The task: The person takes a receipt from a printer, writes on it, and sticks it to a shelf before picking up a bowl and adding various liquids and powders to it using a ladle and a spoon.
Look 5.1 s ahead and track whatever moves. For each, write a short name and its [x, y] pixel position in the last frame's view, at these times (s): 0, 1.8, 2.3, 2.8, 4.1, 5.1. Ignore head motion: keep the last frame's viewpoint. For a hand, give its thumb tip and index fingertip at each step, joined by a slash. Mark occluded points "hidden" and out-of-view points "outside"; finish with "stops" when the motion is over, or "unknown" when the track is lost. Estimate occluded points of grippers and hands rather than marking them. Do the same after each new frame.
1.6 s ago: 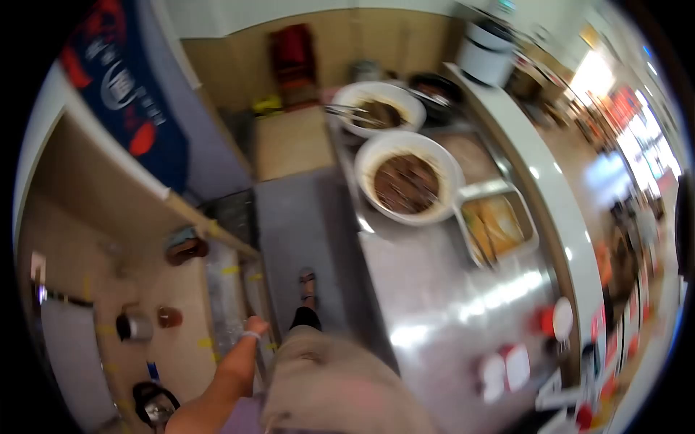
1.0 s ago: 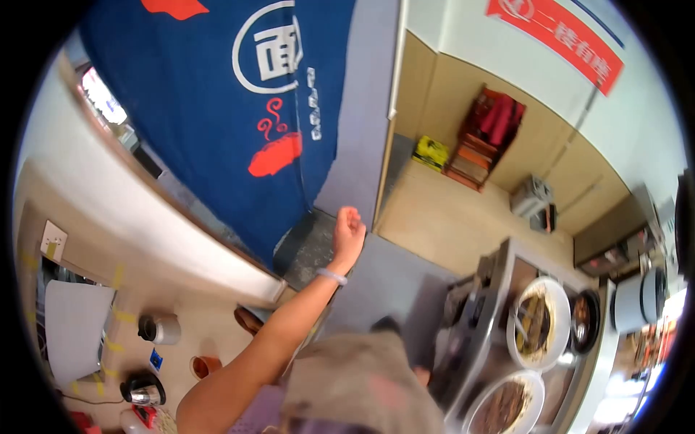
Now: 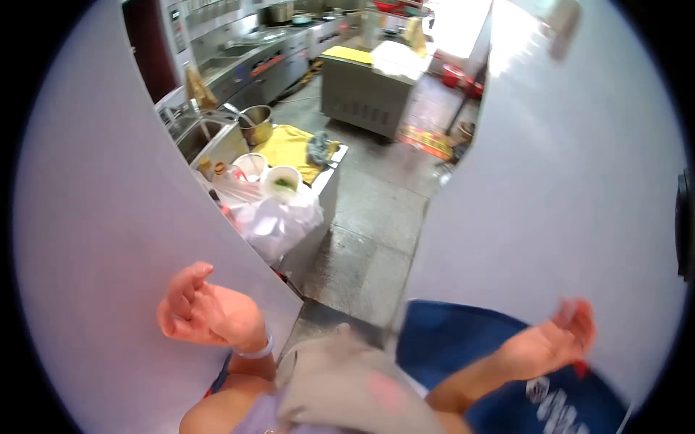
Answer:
wide white printed receipt: hidden hidden hidden hidden [262, 165] [214, 150]
short white receipt stub: hidden hidden hidden hidden [276, 178] [257, 145]
small white order slip: hidden [71, 81] [71, 81] [71, 81] [231, 141] hidden
black and silver pen: hidden hidden hidden hidden [233, 113] [249, 166]

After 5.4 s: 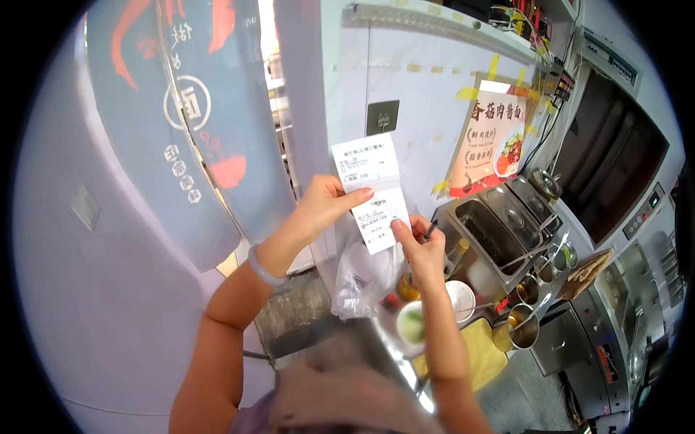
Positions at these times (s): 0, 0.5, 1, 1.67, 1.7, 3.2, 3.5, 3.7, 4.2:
wide white printed receipt: [366, 164] [404, 76] [408, 49] [404, 40] stops
short white receipt stub: [381, 220] [434, 144] [448, 56] [448, 47] stops
black and silver pen: [429, 231] [470, 172] [477, 84] [480, 84] [480, 85] [438, 66] [441, 67] [440, 67] [446, 67]
left hand: [369, 188]/[375, 184] [396, 81]/[396, 80] [400, 50]/[394, 66] [399, 37]/[390, 55] [399, 37]/[392, 55] [377, 78]/[395, 51] stops
right hand: [398, 220]/[394, 220] [448, 148]/[446, 156] [459, 61]/[454, 62] [483, 58]/[471, 60] [485, 59]/[473, 61] [422, 48]/[422, 45] [424, 50]/[424, 46] [425, 51]/[424, 48] [431, 49]/[429, 47]

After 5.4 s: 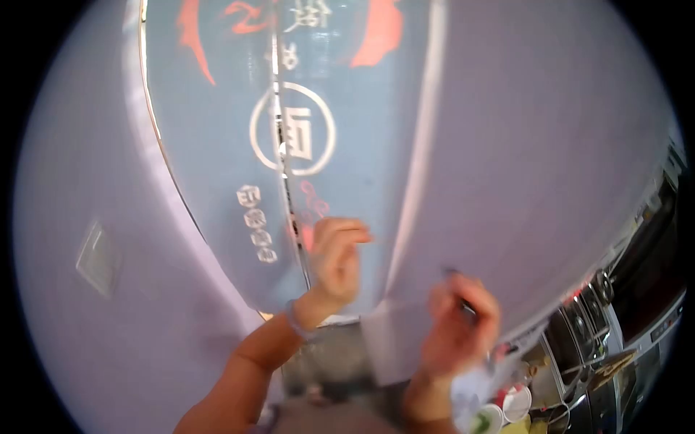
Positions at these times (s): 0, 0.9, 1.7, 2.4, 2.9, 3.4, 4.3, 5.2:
blue door curtain panel with red bowl print: [353, 146] [324, 136] hidden hidden hidden hidden [353, 150] [353, 150]
blue door curtain panel with white lettering: [223, 146] [222, 182] hidden hidden hidden hidden hidden [266, 124]
black and silver pen: [462, 298] [361, 90] [283, 156] hidden hidden hidden [286, 148] hidden
left hand: [352, 244]/[364, 236] [176, 143]/[167, 140] [274, 150]/[279, 154] [284, 146]/[289, 151] [285, 146]/[290, 150] [283, 147]/[288, 149] [281, 143]/[289, 139] [287, 152]/[294, 152]
right hand: [480, 328]/[449, 296] [363, 82]/[360, 87] [322, 126]/[323, 124] [309, 136]/[307, 139] [308, 137]/[306, 139] unknown

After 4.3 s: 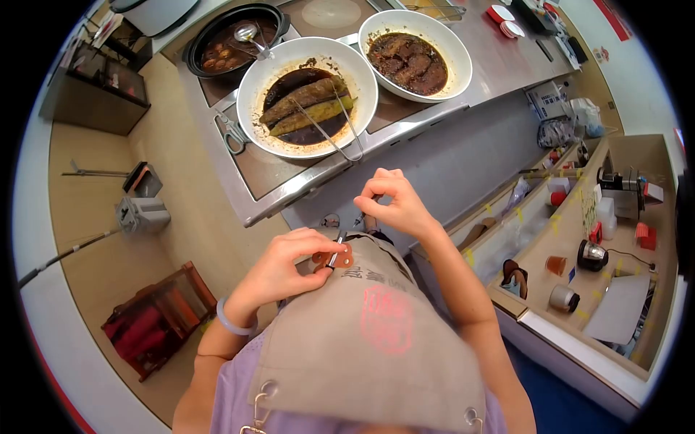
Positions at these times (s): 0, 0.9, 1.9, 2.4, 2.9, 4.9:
blue door curtain panel with red bowl print: [543, 391] [543, 391] [573, 392] outside stops
black and silver pen: [336, 252] hidden outside outside hidden hidden
left hand: [326, 265]/[344, 246] [375, 305]/[390, 289] [546, 416]/[553, 411] outside/[544, 428] outside unknown
right hand: [362, 199]/[372, 202] [375, 262]/[372, 271] outside outside outside unknown

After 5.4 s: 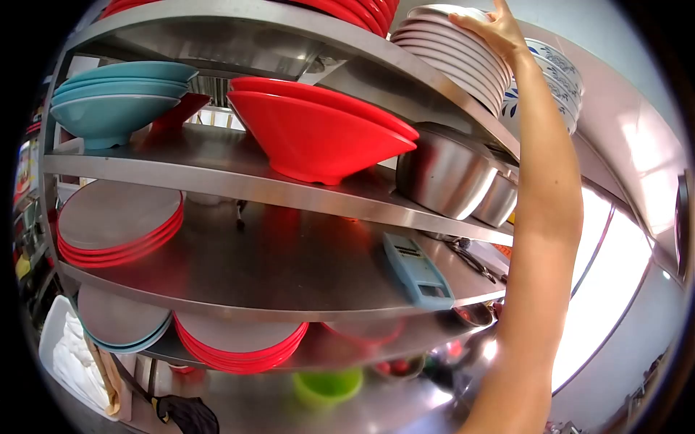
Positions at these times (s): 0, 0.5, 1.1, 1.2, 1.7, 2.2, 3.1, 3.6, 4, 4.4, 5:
large white bowl: hidden hidden [103, 369] [84, 356] hidden hidden hidden hidden hidden hidden hidden

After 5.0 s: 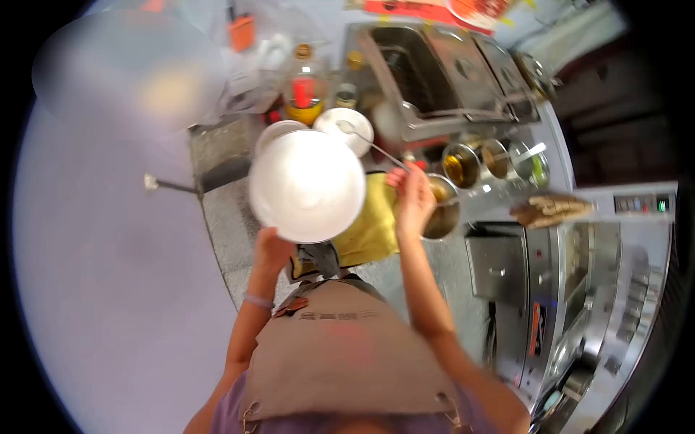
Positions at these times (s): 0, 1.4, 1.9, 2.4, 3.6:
large white bowl: [307, 186] [346, 207] hidden hidden hidden
left hand: [275, 225]/[288, 202] [331, 239]/[334, 229] [513, 289]/[508, 291] [522, 400]/[520, 397] outside
right hand: [412, 170]/[404, 161] [476, 316]/[473, 314] [505, 375]/[503, 374] [500, 401]/[500, 399] [496, 424]/[495, 424]

